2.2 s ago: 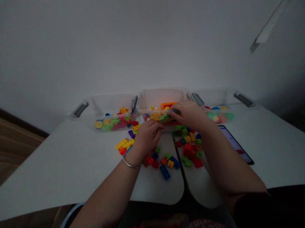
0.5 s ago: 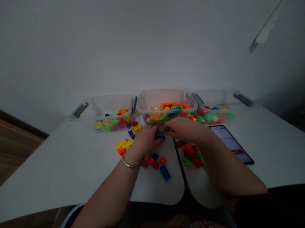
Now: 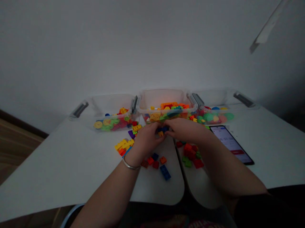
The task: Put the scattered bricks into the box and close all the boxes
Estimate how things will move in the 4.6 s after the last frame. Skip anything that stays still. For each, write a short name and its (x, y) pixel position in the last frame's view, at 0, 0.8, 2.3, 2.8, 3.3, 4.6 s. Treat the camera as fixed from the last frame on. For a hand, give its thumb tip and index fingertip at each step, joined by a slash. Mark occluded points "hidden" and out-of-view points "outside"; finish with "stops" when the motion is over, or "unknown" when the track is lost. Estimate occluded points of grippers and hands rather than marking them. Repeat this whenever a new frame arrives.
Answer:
blue rectangular brick: (163, 129) (160, 121) (176, 109) (178, 110) (180, 108) (180, 108)
small yellow brick: (161, 134) (157, 125) (159, 124) (159, 124) (159, 124) (183, 101)
left hand: (165, 135)/(162, 129) (159, 127)/(155, 122) (158, 127)/(158, 121) stops

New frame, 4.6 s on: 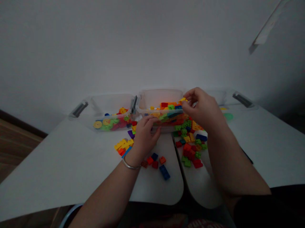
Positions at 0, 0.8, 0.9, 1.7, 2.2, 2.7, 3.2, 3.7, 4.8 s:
small green brick: hidden hidden hidden (155, 142) (155, 142) (158, 132) (162, 120) (182, 104) hidden
left hand: (159, 127)/(160, 122) (161, 131)/(164, 131) (160, 130)/(163, 130) (147, 119)/(150, 118) (144, 117)/(146, 117) (145, 117)/(148, 118) (145, 119)/(148, 119) (144, 119)/(148, 119) (142, 118)/(144, 118)
right hand: (182, 104)/(183, 100) (181, 105)/(183, 109) (181, 105)/(182, 108) (162, 129)/(159, 128) (160, 141)/(156, 144) (160, 139)/(159, 143) (162, 122)/(158, 117) (183, 103)/(182, 101) (163, 126)/(161, 127)

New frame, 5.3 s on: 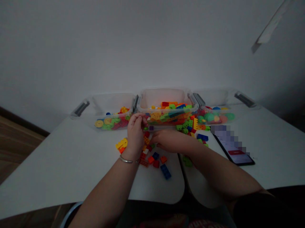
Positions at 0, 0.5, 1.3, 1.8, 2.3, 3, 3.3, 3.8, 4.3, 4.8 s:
small green brick: (153, 146) (163, 134) (179, 114) (190, 105) (189, 107) (189, 107) (189, 106) (189, 106) (189, 106) hidden
small red brick: hidden (156, 145) (156, 145) (156, 145) (158, 142) (158, 132) (158, 129) (157, 125) (158, 124) (169, 113)
left hand: (142, 117)/(144, 116) (142, 117)/(144, 117) (148, 120)/(150, 119) (162, 135)/(163, 136) (161, 149)/(163, 143) (165, 135)/(165, 134) (162, 124)/(159, 125) (159, 122)/(153, 114) (161, 123)/(155, 115) (158, 121)/(156, 119)

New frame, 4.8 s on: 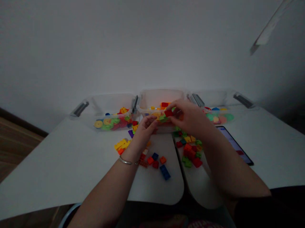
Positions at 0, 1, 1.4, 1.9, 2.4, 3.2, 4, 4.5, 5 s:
small red brick: (169, 113) (179, 110) hidden hidden hidden hidden hidden hidden hidden
small purple brick: (151, 129) (151, 129) (151, 129) (154, 127) (158, 122) (178, 105) hidden hidden hidden
left hand: (157, 121)/(156, 119) (148, 131)/(148, 132) (148, 131)/(147, 127) (153, 130)/(152, 127) (159, 127)/(158, 124) (151, 126)/(150, 125) (147, 128)/(145, 125) (148, 129)/(147, 125) (160, 126)/(157, 119)
right hand: (172, 116)/(167, 113) (178, 108)/(180, 114) (177, 108)/(175, 107) (161, 126)/(162, 126) (160, 123)/(160, 122) (177, 107)/(175, 103) (174, 115)/(180, 116) (174, 115)/(176, 114) (172, 112)/(169, 109)

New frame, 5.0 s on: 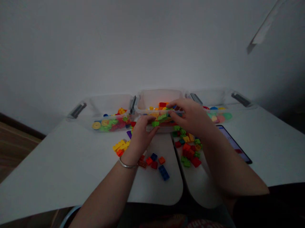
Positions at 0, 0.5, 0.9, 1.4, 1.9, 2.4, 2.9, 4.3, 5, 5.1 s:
light green brick: (155, 124) (158, 127) (156, 127) (165, 114) (180, 106) (180, 113) hidden (178, 114) hidden hidden
long yellow brick: hidden hidden hidden hidden hidden hidden hidden (145, 127) (158, 129) (158, 129)
left hand: (158, 126)/(155, 120) (161, 128)/(159, 124) (159, 127)/(157, 122) (157, 126)/(154, 117) (150, 125)/(150, 123) (150, 130)/(146, 126) (149, 131)/(143, 125) (145, 129)/(145, 125) (161, 131)/(158, 123) (161, 131)/(158, 122)
right hand: (169, 111)/(166, 109) (158, 122)/(155, 123) (154, 123)/(155, 127) (167, 116)/(165, 116) (182, 108)/(178, 103) (175, 116)/(178, 112) (172, 116)/(177, 112) (168, 113)/(167, 111) (159, 123)/(155, 123) (159, 122)/(155, 122)

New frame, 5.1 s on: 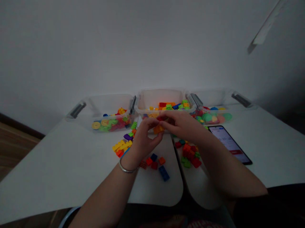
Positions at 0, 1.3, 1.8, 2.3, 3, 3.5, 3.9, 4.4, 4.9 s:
red square brick: (161, 119) (169, 112) hidden hidden hidden hidden hidden hidden hidden
long yellow brick: (158, 129) (155, 125) (154, 124) (154, 125) (153, 127) (176, 100) (169, 108) hidden hidden
left hand: (161, 131)/(159, 123) (158, 127)/(157, 120) (156, 127)/(156, 119) (157, 126)/(155, 120) (157, 126)/(158, 122) (153, 124)/(151, 118) (157, 129)/(159, 127) (158, 131)/(161, 129) (166, 155)/(167, 151)
right hand: (160, 123)/(156, 123) (167, 117)/(168, 113) (176, 103)/(170, 99) (159, 120)/(158, 119) (156, 124)/(152, 125) (180, 101)/(177, 99) (174, 107)/(170, 107) (165, 114)/(165, 110) (167, 112)/(164, 106)

